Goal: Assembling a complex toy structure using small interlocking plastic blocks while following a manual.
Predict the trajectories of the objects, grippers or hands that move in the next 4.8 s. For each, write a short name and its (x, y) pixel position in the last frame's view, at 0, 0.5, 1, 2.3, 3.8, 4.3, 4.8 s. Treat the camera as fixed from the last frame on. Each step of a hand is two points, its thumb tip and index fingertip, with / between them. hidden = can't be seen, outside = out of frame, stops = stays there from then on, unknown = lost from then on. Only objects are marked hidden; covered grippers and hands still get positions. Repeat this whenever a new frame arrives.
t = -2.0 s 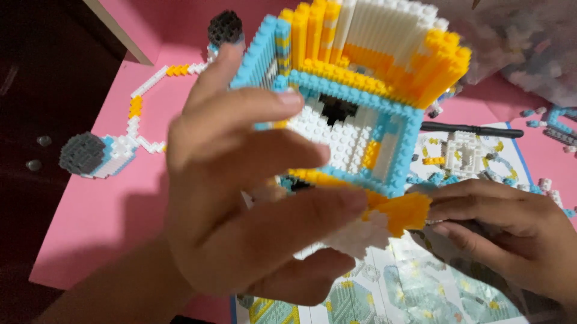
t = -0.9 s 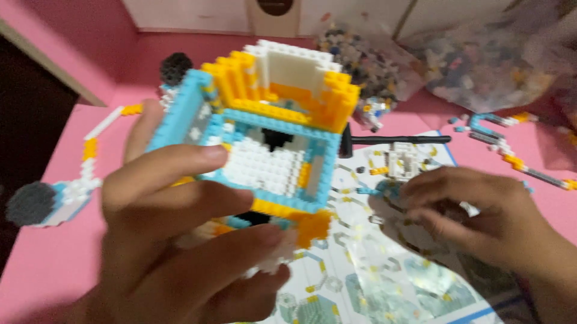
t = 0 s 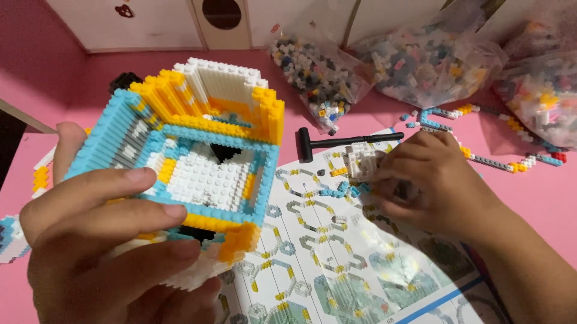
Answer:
blue, yellow and white block structure: (194, 171) (197, 170) (186, 172) (186, 172) (186, 172) (195, 172) (209, 183)
small yellow and white block piece: hidden (376, 189) (365, 197) (332, 239) (365, 221) (374, 218) (377, 217)
left hand: (214, 267)/(193, 259) (213, 253)/(195, 251) unknown
right hand: (371, 204)/(370, 184) (375, 201)/(371, 182) (383, 188)/(376, 187) (342, 252)/(345, 246) (378, 241)/(387, 225) (375, 234)/(367, 219) (380, 225)/(369, 213)

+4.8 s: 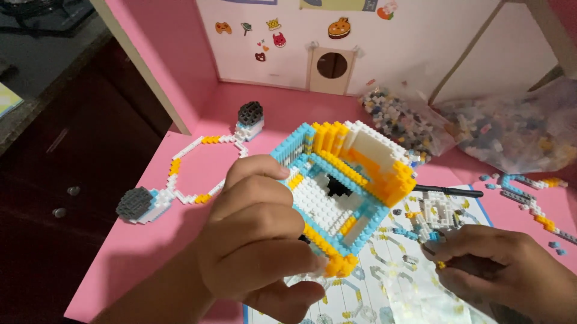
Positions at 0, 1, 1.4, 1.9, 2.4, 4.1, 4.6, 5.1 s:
blue, yellow and white block structure: (338, 193) (332, 191) (332, 192) (326, 192) (319, 188) (322, 186) (326, 186) (337, 196)
small yellow and white block piece: (441, 265) (449, 266) (444, 261) (357, 271) (316, 264) (322, 266) hidden hidden
left hand: (316, 291)/(316, 258) (299, 276)/(294, 249) (297, 271)/(282, 250) (296, 280)/(277, 250) (285, 279)/(275, 251) (303, 272)/(271, 247) (303, 273)/(274, 246) (318, 260)/(311, 261)
right hand: (444, 273)/(432, 259) (453, 278)/(438, 255) (453, 274)/(441, 257) (361, 290)/(353, 261) (321, 277)/(319, 250) (324, 234)/(333, 251) unknown

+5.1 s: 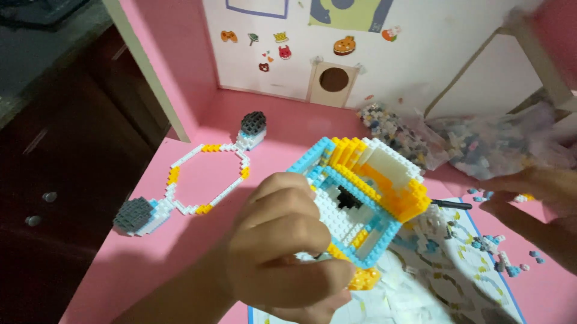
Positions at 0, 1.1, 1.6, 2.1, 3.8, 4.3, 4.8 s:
blue, yellow and white block structure: (352, 207) (353, 206) (351, 206) (351, 207) (337, 184) (330, 168) (334, 167)
small black toy hammer: (440, 203) hidden hidden (442, 240) (450, 192) (425, 199) (425, 199)
left hand: (343, 272)/(336, 272) (340, 287)/(315, 259) (335, 287)/(317, 258) (336, 288)/(315, 262) (335, 264)/(327, 222) (333, 234)/(310, 202) (336, 235)/(312, 202)

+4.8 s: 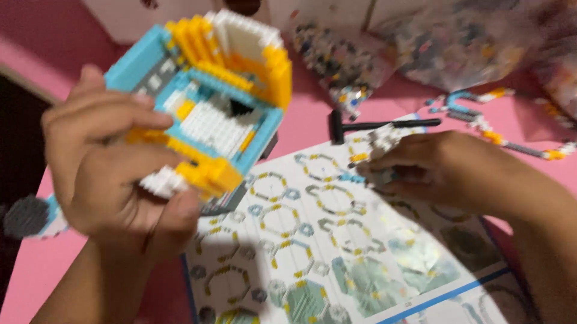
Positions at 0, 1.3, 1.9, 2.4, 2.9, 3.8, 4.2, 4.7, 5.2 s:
blue, yellow and white block structure: (206, 108) (214, 122) (217, 120) (204, 119) (212, 120) (211, 126) (196, 114) stops
left hand: (185, 199)/(174, 161) (137, 68)/(138, 99) (84, 44)/(138, 125) (88, 61)/(119, 127) (225, 173)/(192, 136) (211, 183)/(196, 140) (258, 223)/(239, 184) (331, 252)/(341, 217) (325, 247)/(338, 201)
right hand: (386, 191)/(365, 165) (375, 195)/(358, 173) (387, 192)/(379, 185) (391, 191)/(384, 184) (393, 191)/(384, 183) (396, 190)/(385, 182) (388, 188)/(379, 184) (411, 97)/(402, 76) (520, 39)/(503, 42)

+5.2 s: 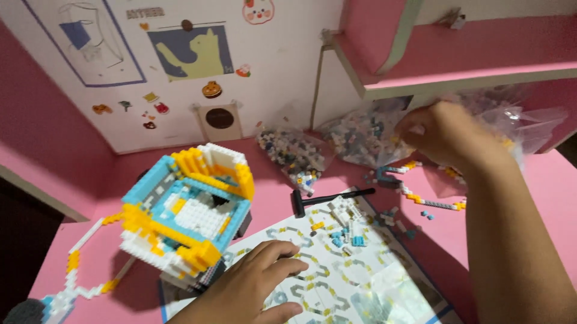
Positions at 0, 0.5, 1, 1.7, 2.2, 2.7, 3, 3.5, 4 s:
small yellow brick: hidden hidden hidden hidden (361, 215) (297, 243) (243, 266) (185, 253) (193, 253)
left hand: (297, 309)/(305, 266) (299, 307)/(305, 267) (300, 309)/(306, 270) (301, 310)/(306, 274) (304, 323)/(309, 304) (214, 288)/(134, 229) (214, 257)/(150, 210) (213, 265)/(154, 228) (209, 260)/(153, 224)
right hand: (402, 136)/(395, 137) (381, 139)/(382, 144) (387, 149)/(383, 146) (384, 127)/(382, 127) (369, 232)/(356, 209) (324, 259)/(314, 263) (249, 278)/(239, 262) (198, 256)/(185, 257) (204, 257)/(198, 255)

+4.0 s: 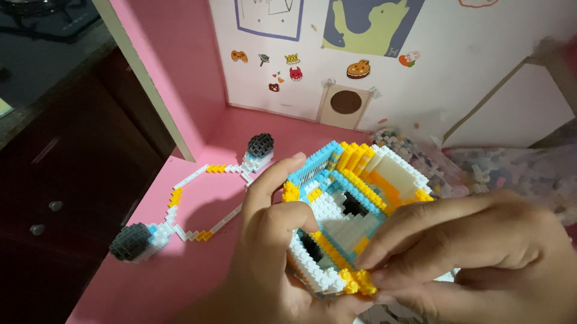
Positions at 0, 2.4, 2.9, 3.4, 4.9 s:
blue, yellow and white block structure: (350, 214) (349, 214) (350, 215) (354, 213) (318, 206)
left hand: (373, 293)/(314, 221) (362, 299)/(290, 163) (362, 302)/(290, 176) (374, 290)/(296, 176) (321, 283)/(278, 187)

